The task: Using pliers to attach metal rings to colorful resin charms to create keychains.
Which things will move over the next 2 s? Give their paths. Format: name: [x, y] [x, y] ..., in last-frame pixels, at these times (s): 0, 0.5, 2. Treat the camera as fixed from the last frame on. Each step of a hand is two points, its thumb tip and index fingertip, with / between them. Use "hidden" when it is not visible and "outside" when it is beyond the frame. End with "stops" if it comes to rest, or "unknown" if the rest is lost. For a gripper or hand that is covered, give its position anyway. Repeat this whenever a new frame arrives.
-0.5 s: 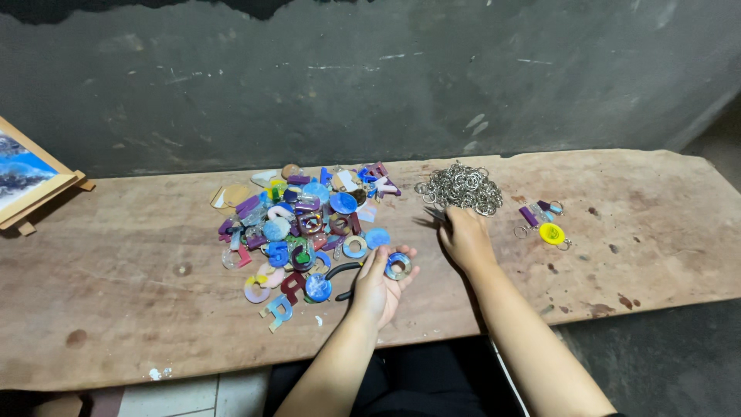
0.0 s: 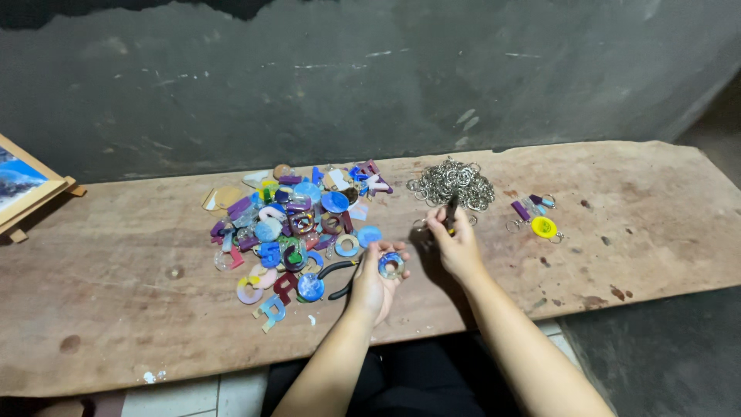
blue ring-shaped resin charm: [390, 265] [396, 267] [403, 235]
left hand: [372, 243]/[388, 244] [388, 244]/[400, 236] [413, 224]/[408, 214]

